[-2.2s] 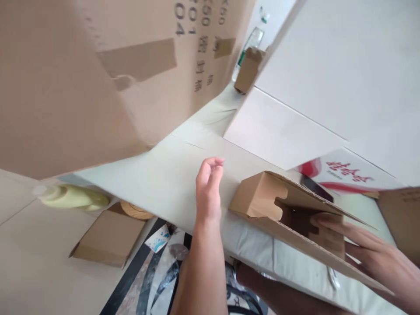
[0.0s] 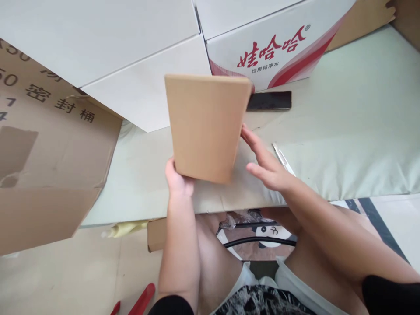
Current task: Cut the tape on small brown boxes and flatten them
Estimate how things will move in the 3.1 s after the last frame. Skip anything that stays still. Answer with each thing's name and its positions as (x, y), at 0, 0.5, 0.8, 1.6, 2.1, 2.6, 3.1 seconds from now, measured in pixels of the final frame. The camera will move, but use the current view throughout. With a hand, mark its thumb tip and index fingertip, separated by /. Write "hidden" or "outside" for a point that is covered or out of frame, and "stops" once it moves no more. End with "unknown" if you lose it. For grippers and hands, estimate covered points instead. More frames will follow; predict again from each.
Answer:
small brown cardboard box with clear tape: (207, 127) (233, 143) (241, 141) (246, 143) (255, 147) (248, 147) (245, 148)
white utility knife: (283, 158) (283, 158) (283, 158) (322, 136) outside (338, 170) (308, 180)
left hand: (175, 154)/(183, 152) (215, 155)/(213, 152) (240, 161)/(238, 149) (240, 166)/(246, 153) (250, 170)/(255, 156) stops
right hand: (245, 167)/(239, 127) (269, 150)/(259, 160) (281, 137)/(268, 143) (310, 114)/(319, 114) (401, 96)/(380, 102) (281, 153)/(277, 146) (270, 163)/(273, 163)

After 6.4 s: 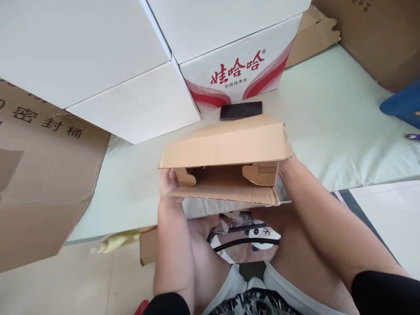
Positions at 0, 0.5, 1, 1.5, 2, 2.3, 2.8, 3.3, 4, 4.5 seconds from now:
small brown cardboard box with clear tape: hidden (198, 161) (201, 148) (220, 143) (213, 148) (220, 163) (277, 161) (292, 113) (314, 37) (314, 37)

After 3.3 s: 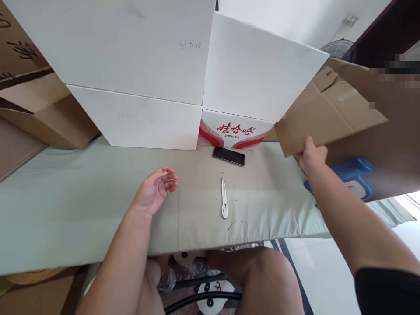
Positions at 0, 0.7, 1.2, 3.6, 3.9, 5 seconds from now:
small brown cardboard box with clear tape: (265, 171) (279, 133) stops
small brown cardboard box with clear tape: (56, 112) (56, 112) (64, 111) (191, 189) (204, 182) (210, 200)
left hand: (168, 173)/(171, 172) (113, 176)/(124, 177) (22, 199)/(29, 203) unknown

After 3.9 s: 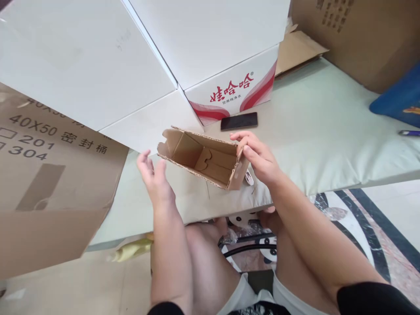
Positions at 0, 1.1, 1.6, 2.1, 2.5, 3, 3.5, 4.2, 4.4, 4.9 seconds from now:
small brown cardboard box with clear tape: (205, 159) (224, 172) (227, 162) (227, 164) (228, 163) (225, 169) (228, 171) (198, 171) (229, 170) (240, 181)
right hand: (242, 145)/(235, 160) (248, 171)/(240, 161) (244, 162)/(243, 157) (242, 162)/(244, 158) (245, 162)/(245, 158) (244, 164)/(244, 159) (269, 182)/(266, 162) (241, 227)/(235, 196) (253, 231)/(238, 220) (243, 223)/(238, 212)

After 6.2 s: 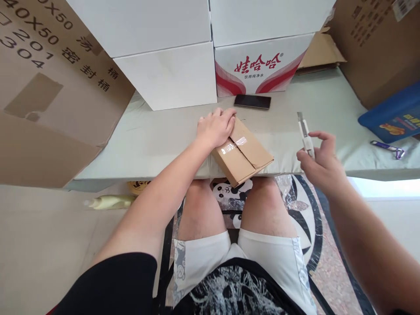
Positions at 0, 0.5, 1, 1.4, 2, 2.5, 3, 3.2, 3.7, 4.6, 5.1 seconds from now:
small brown cardboard box with clear tape: (240, 151) (239, 151) (236, 148) (236, 148) (237, 149) (241, 149) (240, 148) (239, 149) (240, 150) (230, 176) (235, 180)
white utility knife: (306, 137) (284, 151) (256, 168) (250, 169) (252, 170) (275, 192) (280, 146) (280, 142) stops
left hand: (232, 117)/(234, 114) (231, 116)/(233, 110) (232, 117)/(225, 119) (231, 117)/(225, 119) (232, 118)/(225, 119) (232, 118)/(225, 119) (232, 117)/(225, 120) (232, 117)/(225, 119) (220, 112)/(218, 103) (204, 168)/(194, 153) (208, 196)/(193, 178)

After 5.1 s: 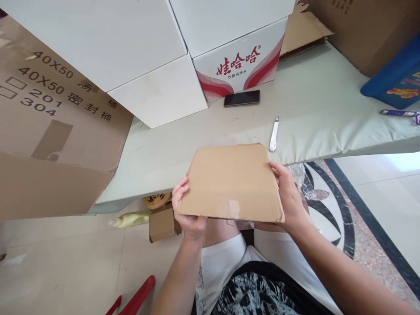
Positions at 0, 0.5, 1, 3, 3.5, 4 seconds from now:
small brown cardboard box with clear tape: (231, 182) (241, 180) (253, 174) hidden (212, 217) (234, 212)
left hand: (206, 202)/(189, 188) (214, 208)/(200, 195) (211, 219)/(204, 188) unknown
right hand: (259, 193)/(268, 162) (264, 196)/(275, 167) (284, 187)/(279, 167) (269, 182)/(272, 161) (253, 193)/(258, 175) (271, 192)/(265, 185)

